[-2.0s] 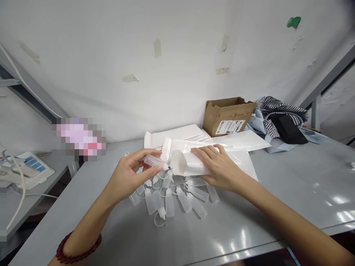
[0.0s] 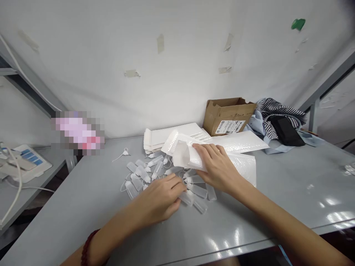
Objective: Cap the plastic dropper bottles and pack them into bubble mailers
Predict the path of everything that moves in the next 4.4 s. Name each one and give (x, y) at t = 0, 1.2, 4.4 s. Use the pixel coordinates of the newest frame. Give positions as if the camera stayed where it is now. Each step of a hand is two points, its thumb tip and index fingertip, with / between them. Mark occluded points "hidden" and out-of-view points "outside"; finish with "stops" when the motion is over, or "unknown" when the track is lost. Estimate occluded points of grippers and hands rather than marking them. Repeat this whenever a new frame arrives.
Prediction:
white bubble mailer: (216, 163) (211, 170) (219, 177)
clear plastic dropper bottle: (185, 197) (168, 159) hidden
left hand: (177, 198)/(187, 197) (168, 160)/(167, 153) (159, 190)/(159, 188)
right hand: (200, 164)/(194, 146) (192, 176)/(185, 158) (188, 185)/(177, 167)

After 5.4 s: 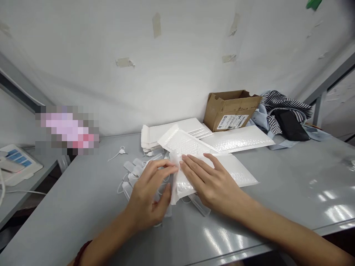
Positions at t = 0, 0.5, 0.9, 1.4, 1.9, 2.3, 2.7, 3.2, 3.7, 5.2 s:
white bubble mailer: (216, 174) (229, 154) (255, 124) (238, 139) (238, 136) (237, 135) (231, 134) stops
white bubble mailer: (187, 144) (187, 144) (187, 144) (187, 144) (187, 144) (204, 161) (199, 180) (212, 179) (227, 166) (230, 169)
clear plastic dropper bottle: hidden (201, 192) (201, 192) (201, 192) (201, 192) (201, 192) (201, 192) (201, 192) (201, 192) (188, 199)
left hand: (169, 183)/(180, 170) (177, 172)/(187, 167) (202, 123)/(197, 137) (215, 131)/(211, 132) (203, 127)/(198, 125) (171, 147)/(163, 149) (167, 172)/(171, 163) (178, 175)/(178, 167) (191, 211)/(196, 204) (191, 203)/(198, 194)
right hand: (198, 176)/(181, 165) (207, 160)/(205, 156) (241, 125)/(243, 112) (217, 135)/(216, 128) (216, 135)/(217, 129) (209, 139)/(213, 129) (184, 220)/(185, 151) (198, 188)/(185, 154) (210, 165)/(199, 148) (208, 169)/(200, 144)

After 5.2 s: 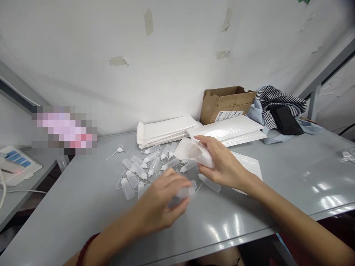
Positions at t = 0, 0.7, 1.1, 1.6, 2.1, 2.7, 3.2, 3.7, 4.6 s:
white bubble mailer: (221, 163) (220, 166) (218, 168) (217, 161) (225, 167) (224, 183) (223, 185) (224, 182) (221, 182)
clear plastic dropper bottle: (184, 192) (152, 153) (179, 166) hidden hidden hidden hidden hidden hidden
clear plastic dropper bottle: (211, 183) (211, 183) (211, 183) (211, 183) (211, 183) hidden hidden hidden (194, 185)
left hand: (186, 196)/(193, 187) (146, 153)/(147, 144) (172, 169)/(181, 167) (169, 168)/(167, 171) (196, 196)/(197, 202) (180, 187)/(182, 195) (184, 187)/(189, 189) (183, 184)/(189, 184) (178, 174)/(181, 171)
right hand: (202, 164)/(194, 140) (201, 172)/(188, 146) (199, 175)/(186, 149) (203, 167)/(194, 141) (207, 164)/(197, 146) (192, 192)/(189, 178) (197, 190)/(188, 179) (194, 185)/(193, 175) (202, 190)/(197, 177)

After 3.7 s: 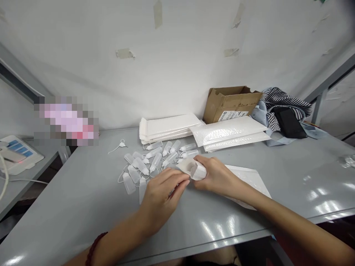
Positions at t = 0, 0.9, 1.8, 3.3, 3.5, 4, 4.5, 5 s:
left hand: (185, 181)/(192, 181) (181, 171)/(184, 168) (177, 172)/(180, 175) (170, 181)/(183, 190) (172, 180)/(183, 188) (192, 185)/(184, 159) (194, 192)/(180, 160) (191, 193)/(181, 162)
right hand: (196, 183)/(195, 173) (204, 188)/(200, 174) (206, 191)/(199, 176) (208, 199)/(201, 181) (207, 200)/(200, 181) (202, 183)/(195, 168) (196, 185)/(189, 169) (195, 187)/(189, 170)

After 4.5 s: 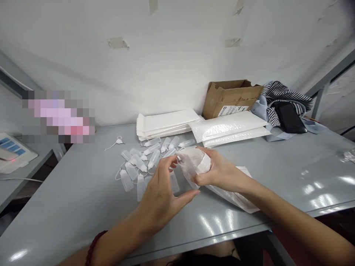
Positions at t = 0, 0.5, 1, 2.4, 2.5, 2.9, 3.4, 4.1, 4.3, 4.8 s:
white bubble mailer: (220, 179) (220, 180) (219, 182) (225, 175) (222, 170) (225, 169) (218, 176) (209, 170) (210, 171) (212, 171)
clear plastic dropper bottle: (189, 174) (189, 176) (190, 185) hidden hidden hidden hidden hidden hidden hidden
left hand: (192, 188)/(179, 156) (190, 189)/(179, 159) (181, 169)/(183, 175) (191, 175)/(195, 183) (189, 176)/(190, 186) (185, 170)/(186, 158) (184, 167)/(175, 182) (171, 175)/(166, 184) (171, 169)/(166, 178) (175, 174)/(178, 177)
right hand: (194, 181)/(187, 165) (194, 183)/(187, 167) (196, 191)/(192, 172) (193, 187)/(183, 164) (193, 186)/(182, 163) (198, 186)/(185, 158) (184, 214)/(190, 189) (184, 185)/(179, 172) (183, 185)/(183, 180) (185, 202)/(178, 181)

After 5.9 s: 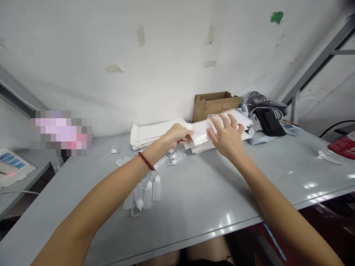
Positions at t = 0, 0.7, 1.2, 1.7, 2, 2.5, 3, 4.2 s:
white bubble mailer: (156, 132) (159, 127) (153, 141) (191, 185) (183, 176) (184, 167) (193, 161) (191, 168)
clear plastic dropper bottle: (156, 188) (156, 188) (156, 188) (156, 188) (156, 188) (156, 188) (157, 191) (167, 169)
left hand: (195, 129)/(193, 133) (159, 135)/(157, 131) (145, 149)/(152, 143) (178, 193)/(180, 182) (155, 161)/(154, 151) (157, 162)/(154, 174) (164, 186)/(154, 190) (160, 172)/(168, 169)
right hand: (210, 129)/(210, 120) (212, 123)/(213, 116) (215, 126)/(212, 113) (180, 207)/(172, 159) (187, 190)/(170, 158) (186, 176)/(173, 152) (190, 166)/(180, 147) (185, 175)/(172, 151)

